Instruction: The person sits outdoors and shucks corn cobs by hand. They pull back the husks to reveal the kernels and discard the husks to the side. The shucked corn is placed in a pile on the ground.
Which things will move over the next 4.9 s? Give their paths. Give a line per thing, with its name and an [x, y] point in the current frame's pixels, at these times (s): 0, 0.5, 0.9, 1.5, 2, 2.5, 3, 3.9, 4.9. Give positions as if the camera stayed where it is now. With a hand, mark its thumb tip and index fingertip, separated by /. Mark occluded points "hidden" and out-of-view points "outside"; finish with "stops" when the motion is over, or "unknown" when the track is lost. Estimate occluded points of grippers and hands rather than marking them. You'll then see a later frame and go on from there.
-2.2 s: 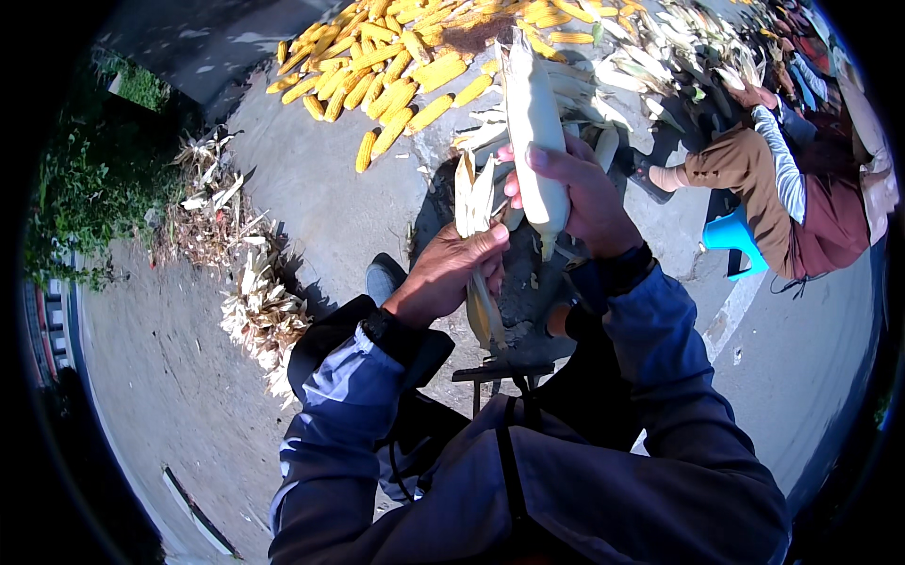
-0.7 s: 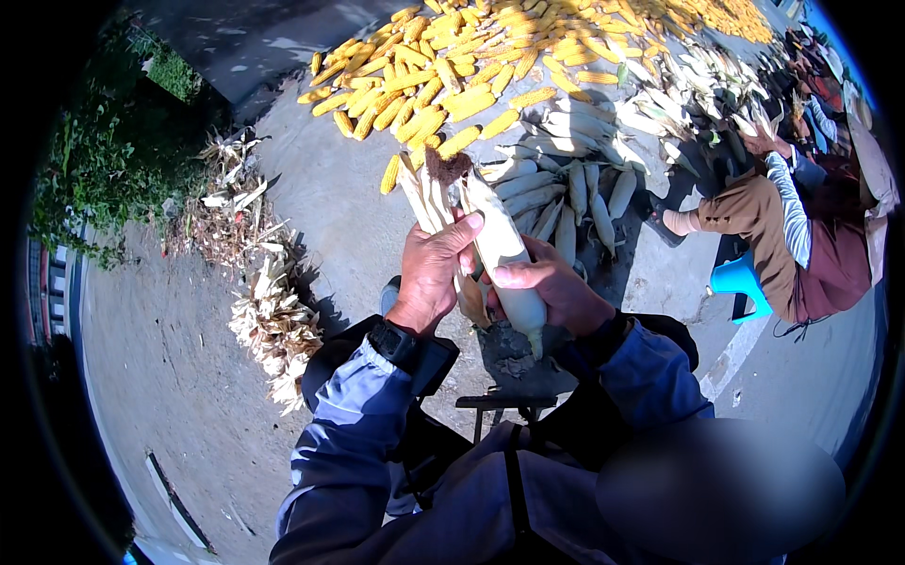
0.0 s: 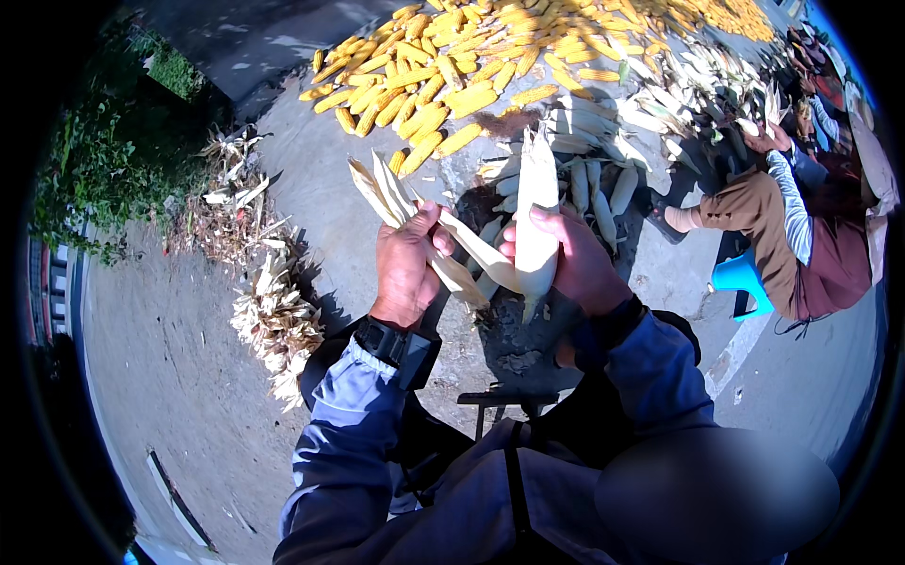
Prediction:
ear of corn in pale husk: [537, 219] [531, 229] [535, 226] [530, 232] [526, 233] [543, 208] [540, 202] [508, 196] [533, 195]
bunch of loose corn husks: [416, 230] [429, 229] [438, 234] [464, 240] [468, 242] [450, 233] [486, 250] [486, 267] [459, 240]
left hand: [430, 204]/[432, 206] [457, 215]/[453, 205] [458, 218]/[464, 218] [483, 224]/[495, 222] [483, 227]/[495, 229] [451, 208]/[466, 216] [502, 232]/[504, 246] [509, 260]/[498, 277] [471, 214]/[484, 229]
right hand: [539, 210]/[518, 218] [535, 211]/[506, 229] [541, 209]/[507, 225] [534, 212]/[504, 230] [528, 218]/[499, 237] [547, 196]/[525, 199] [533, 190]/[521, 196] [499, 227]/[526, 211] [523, 211]/[516, 209]

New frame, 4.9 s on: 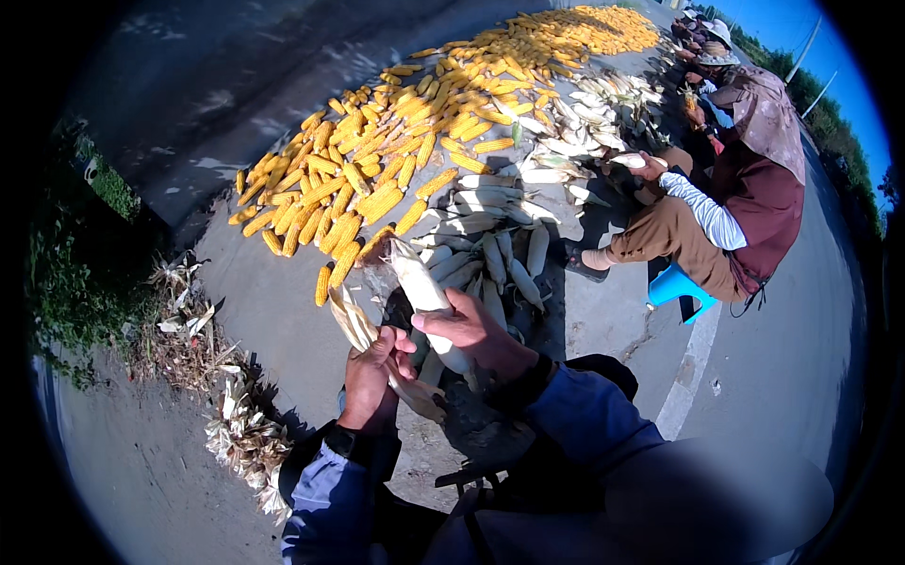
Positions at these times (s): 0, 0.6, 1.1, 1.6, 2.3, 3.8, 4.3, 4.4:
ear of corn in pale husk: [427, 302] [417, 319] [404, 331] [406, 338] [405, 347] [399, 332] [405, 333] [406, 333]
bunch of loose corn husks: [379, 353] [352, 323] [342, 326] stops
left hand: [383, 329]/[399, 338] [365, 303]/[374, 312] [366, 308]/[353, 308] [373, 309]/[366, 308] [351, 304]/[358, 302] [360, 314]/[350, 313] stops
right hand: [420, 320]/[417, 317] [415, 350]/[417, 327] [411, 377]/[412, 330] [421, 378]/[420, 320] [425, 366]/[409, 360] [407, 373]/[411, 348] [408, 371]/[418, 348] [408, 371]/[420, 349]

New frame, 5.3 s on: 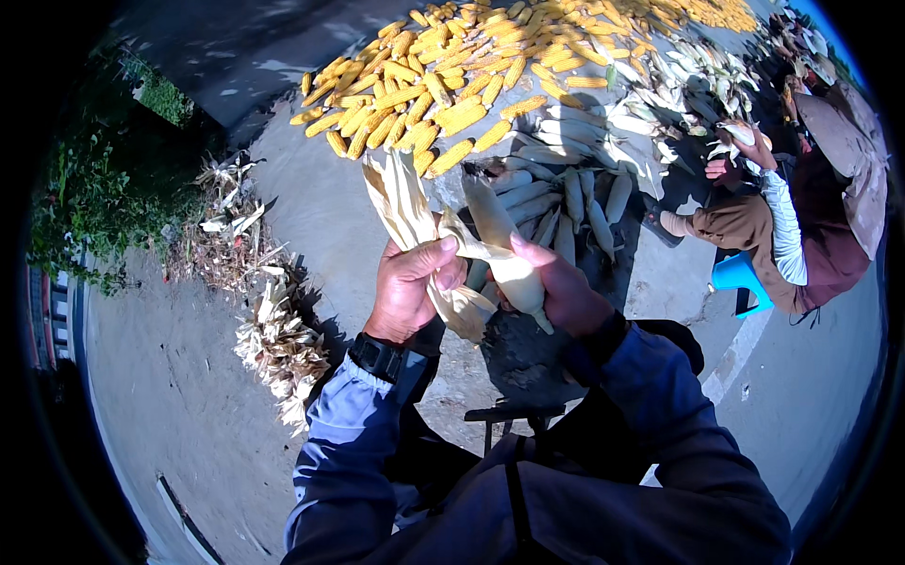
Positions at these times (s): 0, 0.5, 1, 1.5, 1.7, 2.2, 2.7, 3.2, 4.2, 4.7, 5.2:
ear of corn in pale husk: [503, 247] [528, 214] [567, 190] [579, 172] [564, 173] [521, 206] [532, 192] [549, 186] [545, 187] [544, 190] [541, 193]
bunch of loose corn husks: [420, 243] [408, 246] [392, 256] [385, 247] [369, 243] [420, 244] [479, 275] [495, 281] [497, 303] [495, 302] [505, 303]
left hand: [446, 240]/[445, 223] [426, 248]/[429, 227] [421, 274]/[426, 247] [411, 249]/[415, 236] [391, 227]/[396, 221] [438, 231]/[443, 237] [501, 275]/[503, 270] [521, 285]/[521, 276] [527, 310]/[526, 305] [531, 297]/[525, 306] [535, 307]/[527, 323]
right hand: [517, 235]/[490, 261] [532, 209]/[513, 221] [572, 179]/[554, 190] [572, 174]/[568, 177] [551, 193]/[562, 182] [522, 240]/[540, 218] [529, 219]/[541, 217] [541, 202]/[541, 197] [538, 209]/[535, 202] [539, 208]/[534, 208] [529, 215]/[523, 213]

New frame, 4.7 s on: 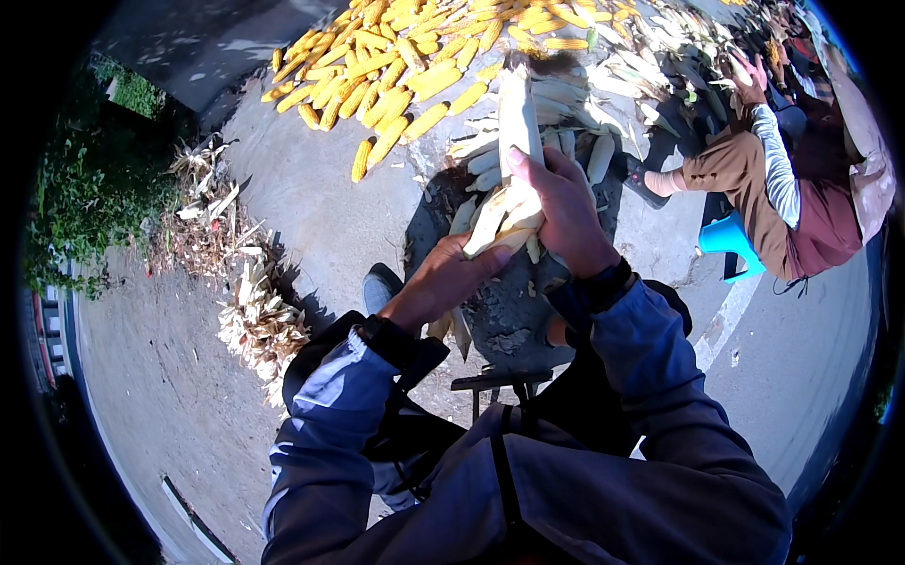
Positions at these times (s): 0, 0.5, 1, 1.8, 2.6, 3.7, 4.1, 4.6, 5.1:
ear of corn in pale husk: [519, 138] [516, 142] [507, 142] [521, 160] [537, 158] [534, 110] [532, 123] [492, 146] [495, 141]
bunch of loose corn husks: [471, 258] [481, 258] [472, 257] [472, 250] [482, 240] [500, 246] [449, 243] [435, 231] [474, 246]
left hand: [510, 252]/[504, 263] [513, 261]/[506, 279] [499, 264]/[503, 269] [504, 246]/[505, 204] [514, 241]/[516, 196] [527, 239]/[533, 242] [480, 221]/[478, 234] [464, 226]/[466, 212] [512, 257]/[507, 249]
right hand: [514, 156]/[509, 158] [504, 164]/[498, 164] [488, 169]/[487, 171] [531, 149]/[497, 167] [543, 145]/[511, 165] [504, 150]/[518, 138] [508, 137]/[515, 134] [491, 161]/[475, 155] [498, 190]/[484, 169]

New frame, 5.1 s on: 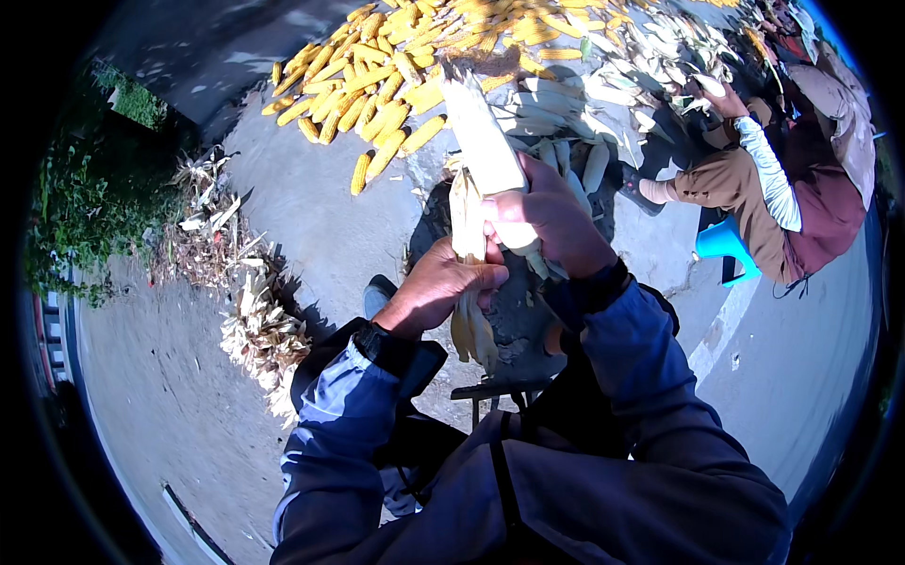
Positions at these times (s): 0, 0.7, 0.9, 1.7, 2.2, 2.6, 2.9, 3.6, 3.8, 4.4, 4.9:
ear of corn in pale husk: [488, 158] [485, 200] [466, 216] [463, 221] [450, 234] [452, 233] [452, 234] [459, 251] [459, 249] [448, 252] [454, 255]
bunch of loose corn husks: [470, 258] [411, 220] [400, 221] [390, 224] [386, 220] [389, 218] [396, 213] [381, 212] [378, 216] [362, 218] [370, 210]
left hand: [506, 269]/[501, 261] [418, 189]/[432, 199] [411, 191]/[423, 200] [394, 192]/[410, 208] [395, 188]/[406, 203] [410, 192]/[405, 196] [421, 191]/[415, 190] [399, 197]/[422, 190] [394, 188]/[397, 187] [359, 175]/[373, 183] [389, 183]/[390, 185]
right hand: [491, 206]/[478, 184] [478, 215]/[463, 210] [456, 232]/[440, 216] [452, 249]/[444, 228] [442, 263]/[437, 241] [448, 255]/[459, 248] [446, 263]/[452, 244] [476, 232]/[446, 250] [467, 237]/[448, 248] [456, 275]/[454, 269] [459, 284]/[472, 272]

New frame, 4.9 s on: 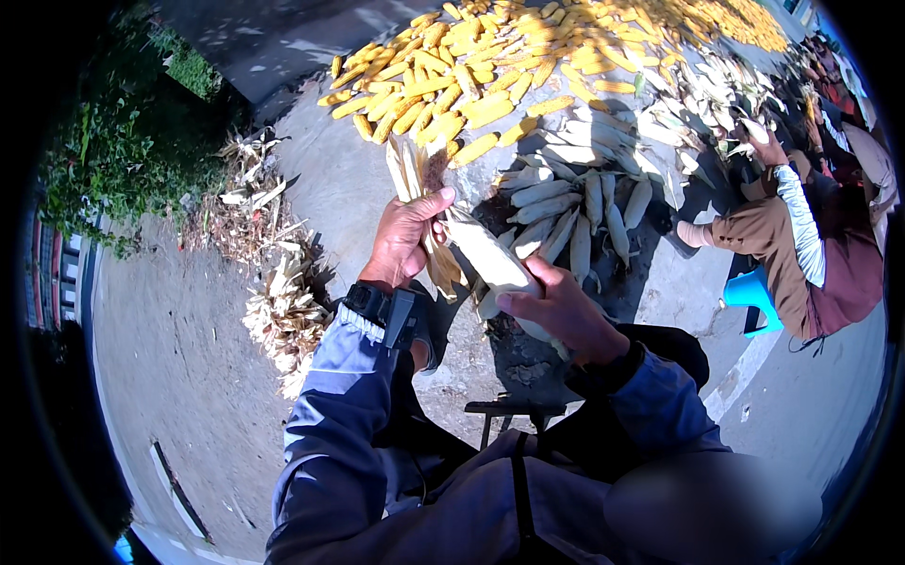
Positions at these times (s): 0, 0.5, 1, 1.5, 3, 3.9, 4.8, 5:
ear of corn in pale husk: [499, 271] [503, 277] [498, 279] [489, 278] [491, 261] [499, 265] [513, 245] [514, 244]
bunch of loose corn husks: [423, 216] [424, 213] [416, 212] [410, 210] [406, 190] [415, 193] [436, 226] [431, 223]
left hand: [445, 193]/[446, 195] [436, 188]/[444, 192] [423, 188]/[432, 192] [420, 190]/[426, 194] [407, 163]/[418, 166] [424, 172]/[424, 169] [436, 192]/[445, 193] [433, 196]/[442, 194]
right hand: [501, 300]/[513, 290] [503, 298]/[516, 292] [510, 282]/[501, 284] [491, 295]/[503, 288] [510, 256]/[483, 281] [508, 258]/[492, 272] [519, 233]/[506, 250] [520, 230]/[505, 247]

